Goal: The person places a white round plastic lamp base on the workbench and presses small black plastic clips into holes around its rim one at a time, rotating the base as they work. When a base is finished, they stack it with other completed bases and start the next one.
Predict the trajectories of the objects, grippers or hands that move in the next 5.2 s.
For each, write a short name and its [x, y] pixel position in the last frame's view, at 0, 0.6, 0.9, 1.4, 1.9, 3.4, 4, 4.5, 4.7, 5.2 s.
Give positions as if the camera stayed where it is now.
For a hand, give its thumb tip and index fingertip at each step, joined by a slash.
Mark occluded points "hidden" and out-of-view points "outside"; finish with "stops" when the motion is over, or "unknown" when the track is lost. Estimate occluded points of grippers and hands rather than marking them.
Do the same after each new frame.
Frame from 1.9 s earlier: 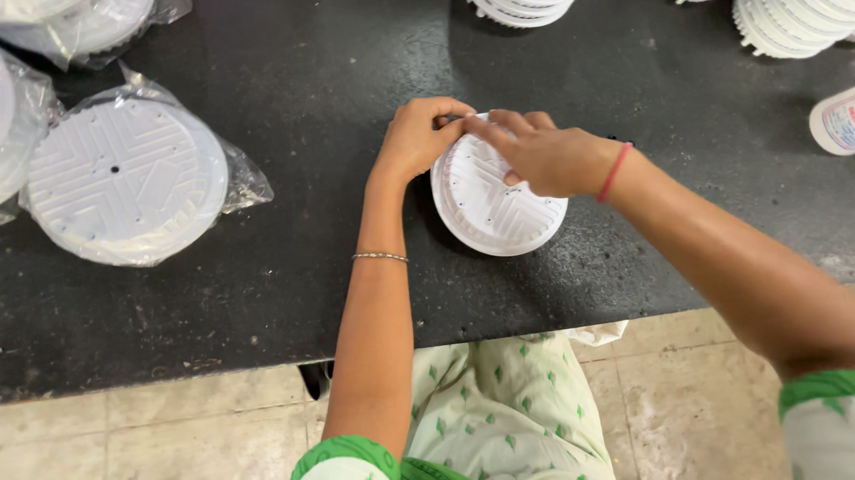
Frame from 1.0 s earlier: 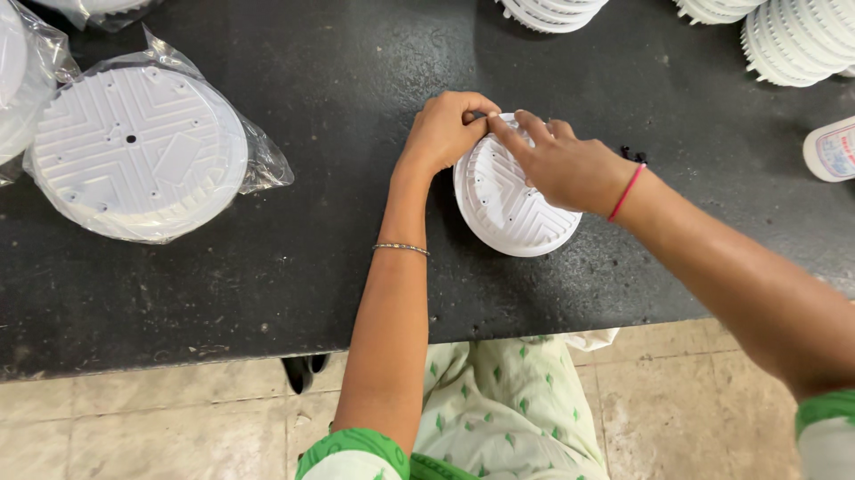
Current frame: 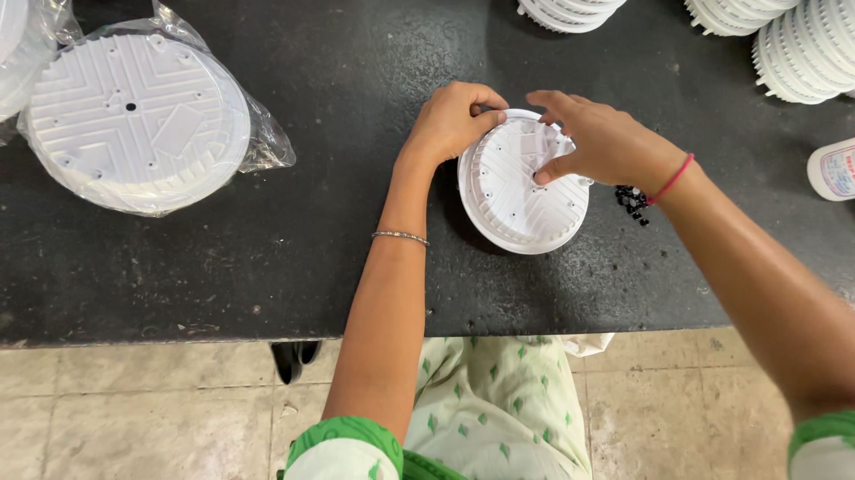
white round lamp base: [524, 180] [515, 173] [517, 173] [511, 179] [502, 177] [506, 177] stops
small metal screw: hidden hidden hidden [691, 225] [691, 225] [588, 187] [583, 171] stops
left hand: [502, 119]/[502, 107] [494, 107]/[497, 104] [491, 108]/[493, 105] [488, 113]/[491, 112] [477, 108]/[482, 105] [482, 110]/[485, 109] [487, 111]/[490, 113] stops
right hand: [538, 186]/[532, 96] [527, 175]/[520, 93] [569, 152]/[557, 127] [573, 191]/[532, 182] [572, 202]/[540, 173] [592, 195]/[593, 184] [585, 174]/[591, 164] [586, 176]/[583, 166] stops

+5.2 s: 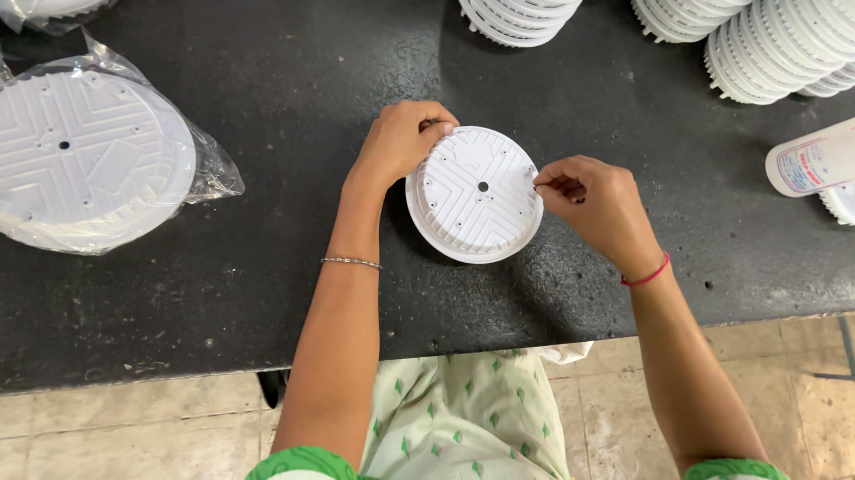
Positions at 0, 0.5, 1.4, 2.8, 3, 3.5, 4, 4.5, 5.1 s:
white round lamp base: [476, 192] [475, 194] [476, 193] [488, 191] stops
small metal screw: [534, 185] [539, 166] [530, 169] [535, 155] [463, 182] [444, 184] stops
right hand: [542, 190]/[542, 177] [547, 174]/[548, 161] [539, 171]/[535, 161] [536, 160]/[537, 150] [484, 187]/[480, 172] [461, 191]/[457, 177] stops

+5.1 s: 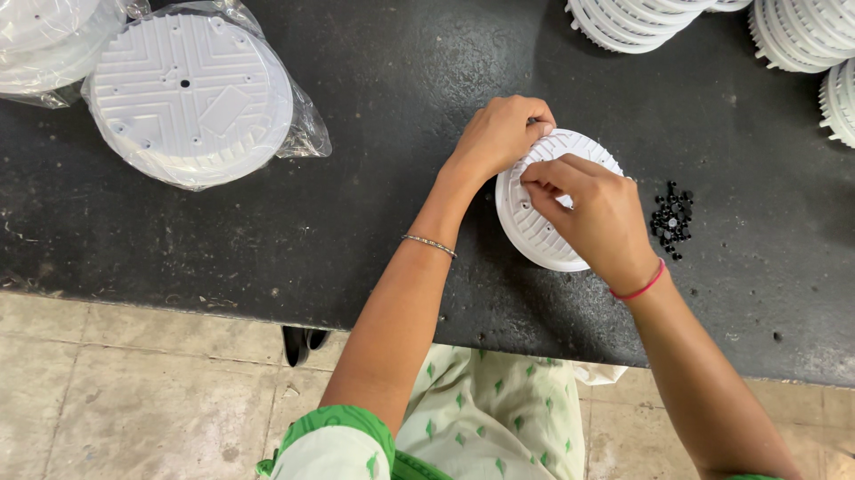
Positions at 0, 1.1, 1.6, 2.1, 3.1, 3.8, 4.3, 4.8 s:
white round lamp base: [560, 199] [563, 198] [559, 199] [559, 199] [546, 199] [497, 159] [537, 64] outside
small metal screw: [522, 183] [528, 204] [524, 205] [526, 205] [510, 200] [736, 253] [701, 247] [687, 242]
left hand: [543, 130]/[546, 128] [547, 127]/[549, 126] [545, 130]/[548, 129] [545, 129]/[548, 127] [530, 130]/[532, 127] [466, 94]/[461, 111] [482, 14]/[489, 14] outside
right hand: [532, 189]/[531, 178] [536, 213]/[536, 196] [534, 208]/[529, 196] [536, 207]/[531, 189] [519, 212]/[518, 201] [736, 257]/[733, 254] [710, 253]/[707, 251] [693, 248]/[692, 244]

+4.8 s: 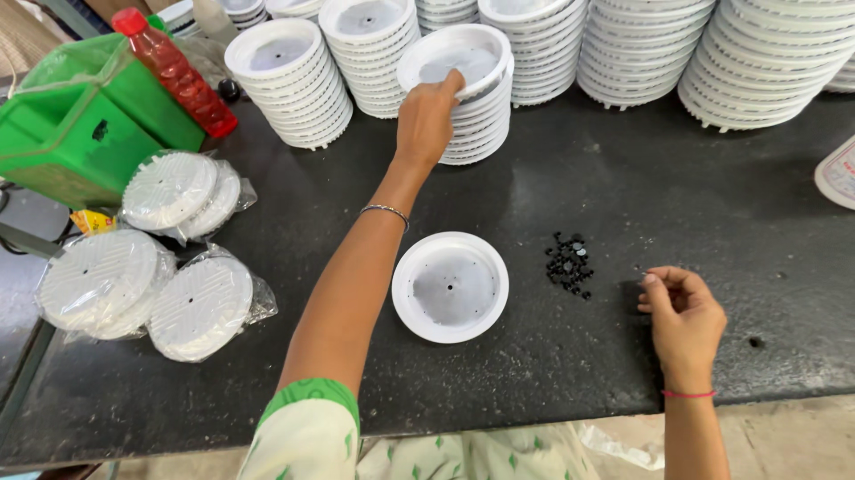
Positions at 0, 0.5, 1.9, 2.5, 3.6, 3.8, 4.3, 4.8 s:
small metal screw: [644, 273] [638, 270] [648, 271] [646, 273] [620, 285] [616, 288] [609, 288] [602, 288]
left hand: [450, 97]/[458, 84] [458, 103]/[469, 84] [417, 191]/[426, 180] [435, 307]/[442, 292] [446, 223]/[439, 234] stops
right hand: [651, 277]/[652, 273] [646, 279]/[647, 276] [661, 275]/[660, 276] [660, 279]/[661, 279] [641, 290]/[643, 282] [634, 288]/[632, 274] [595, 294]/[600, 285] [604, 312]/[607, 302]

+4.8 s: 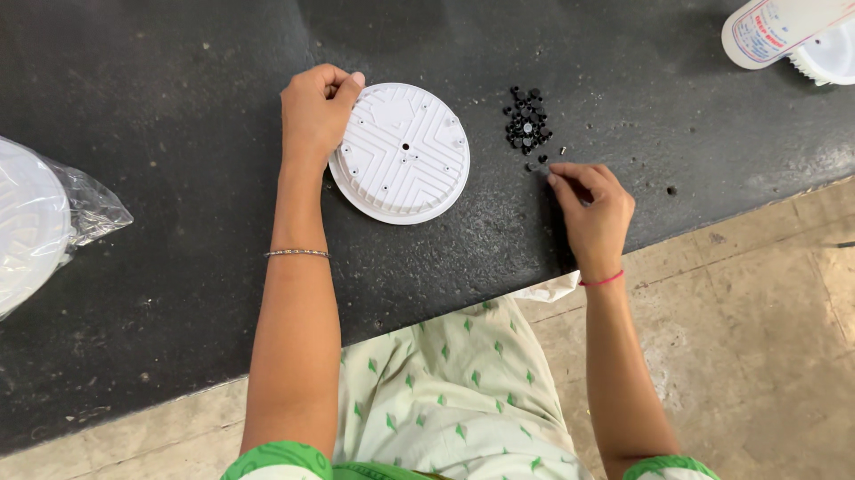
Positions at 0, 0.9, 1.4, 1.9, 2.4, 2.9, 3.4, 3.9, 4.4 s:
white round lamp base: [399, 152] [425, 148] [431, 147] [435, 143] [435, 144] [430, 151] [424, 155] [402, 150] [398, 150]
small black plastic clip: [545, 171] [445, 142] [420, 141] [421, 141] [436, 137] hidden hidden hidden [403, 143]
left hand: [359, 77]/[355, 92] [383, 72]/[375, 89] [388, 71]/[380, 87] [389, 69]/[383, 85] [388, 69]/[381, 82] [386, 73]/[378, 88] [382, 81]/[378, 93] [367, 74]/[357, 85] [357, 76]/[353, 91]
right hand: [552, 176]/[555, 166] [457, 151]/[452, 131] [429, 145]/[423, 133] [428, 144]/[422, 134] [436, 134]/[416, 59] [434, 153]/[410, 67] [430, 152]/[397, 78] [406, 145]/[382, 63] [563, 153]/[565, 137]

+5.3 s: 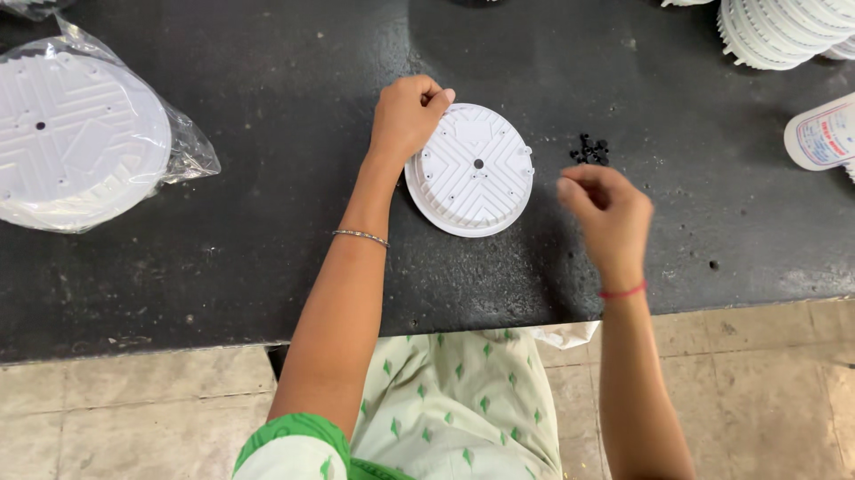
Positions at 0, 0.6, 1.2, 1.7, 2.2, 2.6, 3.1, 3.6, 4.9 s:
small metal screw: [560, 176] [532, 167] [530, 177] [528, 179] [534, 172] [526, 177] [532, 172] [528, 160] [527, 161]
right hand: [568, 186]/[573, 177] [540, 168]/[541, 161] [539, 183]/[537, 171] [536, 190]/[533, 173] [543, 180]/[543, 165] [534, 181]/[535, 169] [540, 177]/[543, 167] [537, 165]/[536, 154] [532, 167]/[535, 151]

